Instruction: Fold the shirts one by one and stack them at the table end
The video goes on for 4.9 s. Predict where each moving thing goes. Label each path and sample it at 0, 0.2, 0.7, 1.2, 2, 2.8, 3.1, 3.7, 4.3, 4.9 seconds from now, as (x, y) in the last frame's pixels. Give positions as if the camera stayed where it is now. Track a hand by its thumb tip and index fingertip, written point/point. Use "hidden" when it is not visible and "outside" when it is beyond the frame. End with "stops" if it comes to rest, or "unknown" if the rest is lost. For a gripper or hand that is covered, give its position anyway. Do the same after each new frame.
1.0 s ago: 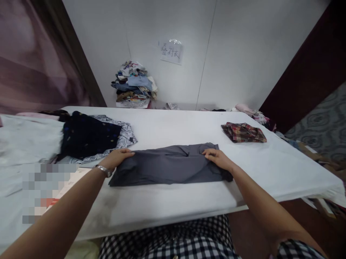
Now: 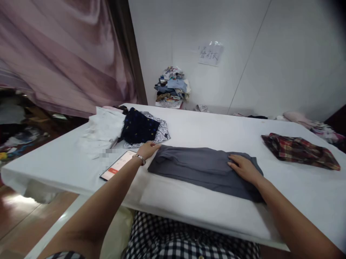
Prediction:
gray shirt: (201, 169) (202, 169) (205, 170) (210, 171) (208, 173) (200, 168) (197, 167) (209, 171) (225, 174) (230, 174)
right hand: (230, 162)/(228, 156) (230, 164)/(228, 158) (224, 174)/(221, 167) (223, 185)/(219, 177) (228, 193)/(225, 193) (240, 177)/(239, 169) (237, 178)/(236, 169) (231, 172)/(229, 164) (241, 173)/(235, 165) (226, 182)/(220, 171)

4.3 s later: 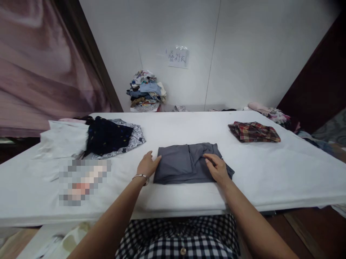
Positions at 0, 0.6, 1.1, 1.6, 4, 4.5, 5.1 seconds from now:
gray shirt: (189, 163) (190, 161) (206, 159) (210, 162) hidden (255, 129) (255, 129)
left hand: (161, 155)/(154, 150) (171, 151)/(166, 145) (198, 157)/(195, 149) (200, 168)/(197, 155) (191, 163)/(193, 162) (196, 167)/(198, 161) (179, 176)/(181, 170)
right hand: (207, 160)/(203, 155) (194, 171)/(190, 163) (230, 157)/(223, 162) (225, 166)/(229, 170) unknown

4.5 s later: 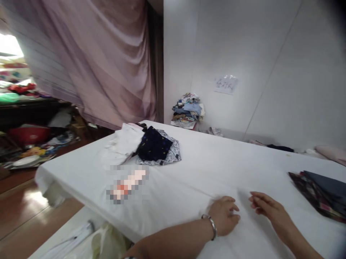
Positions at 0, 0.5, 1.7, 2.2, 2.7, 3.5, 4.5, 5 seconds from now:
white checkered shirt: (123, 144) (123, 144) (131, 125) (220, 189) (223, 193) (208, 199) (213, 222) (209, 188)
left hand: (241, 221)/(244, 213) (220, 226)/(220, 216) (128, 104)/(135, 102) (241, 222)/(250, 212) (204, 188)/(201, 193) outside/(209, 221) outside/(199, 247) (185, 163)/(187, 165)
right hand: (256, 199)/(253, 195) (224, 204)/(221, 198) (223, 200)/(221, 196) unknown

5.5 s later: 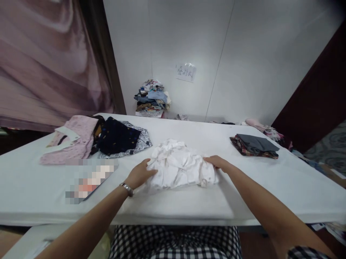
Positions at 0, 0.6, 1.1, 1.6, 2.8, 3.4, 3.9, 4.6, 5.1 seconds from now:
white checkered shirt: (180, 166) (165, 154) (168, 138) (198, 161) (194, 158) (193, 162) (187, 152) (182, 151) (186, 161)
right hand: (204, 159)/(207, 163) (220, 140)/(217, 139) (224, 133)/(215, 127) (240, 163)/(241, 159) (252, 183)/(250, 181) (279, 179)/(276, 174) (242, 130)/(240, 130) (233, 155)/(232, 154) (248, 169)/(252, 176)

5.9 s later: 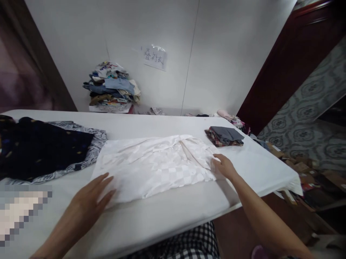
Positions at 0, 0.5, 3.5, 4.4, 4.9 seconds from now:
white checkered shirt: (159, 165) (161, 166) (161, 173) (153, 178) (151, 178)
left hand: (109, 193)/(112, 181) (129, 188)/(130, 177) (91, 200)/(89, 193) (112, 157)/(112, 161) (130, 125)/(129, 121)
right hand: (214, 160)/(212, 156) (211, 150)/(210, 151) (228, 173)/(223, 170) (175, 142)/(173, 144) (181, 126)/(181, 124)

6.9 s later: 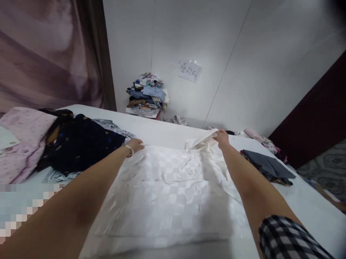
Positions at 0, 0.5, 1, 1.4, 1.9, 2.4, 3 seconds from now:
white checkered shirt: (173, 194) (179, 203) (183, 208) (182, 213) (174, 215) (177, 215) (177, 213)
left hand: (143, 147)/(142, 147) (133, 175)/(136, 176) (121, 199)/(128, 199) (128, 204)/(132, 198) (239, 248)/(245, 210) (227, 207)/(226, 210) (233, 197)/(234, 197)
right hand: (215, 129)/(216, 130) (282, 166)/(280, 168) (302, 202)/(298, 201) (305, 205)/(297, 202) (241, 231)/(231, 230) (261, 220)/(251, 220) (257, 216)/(251, 212)

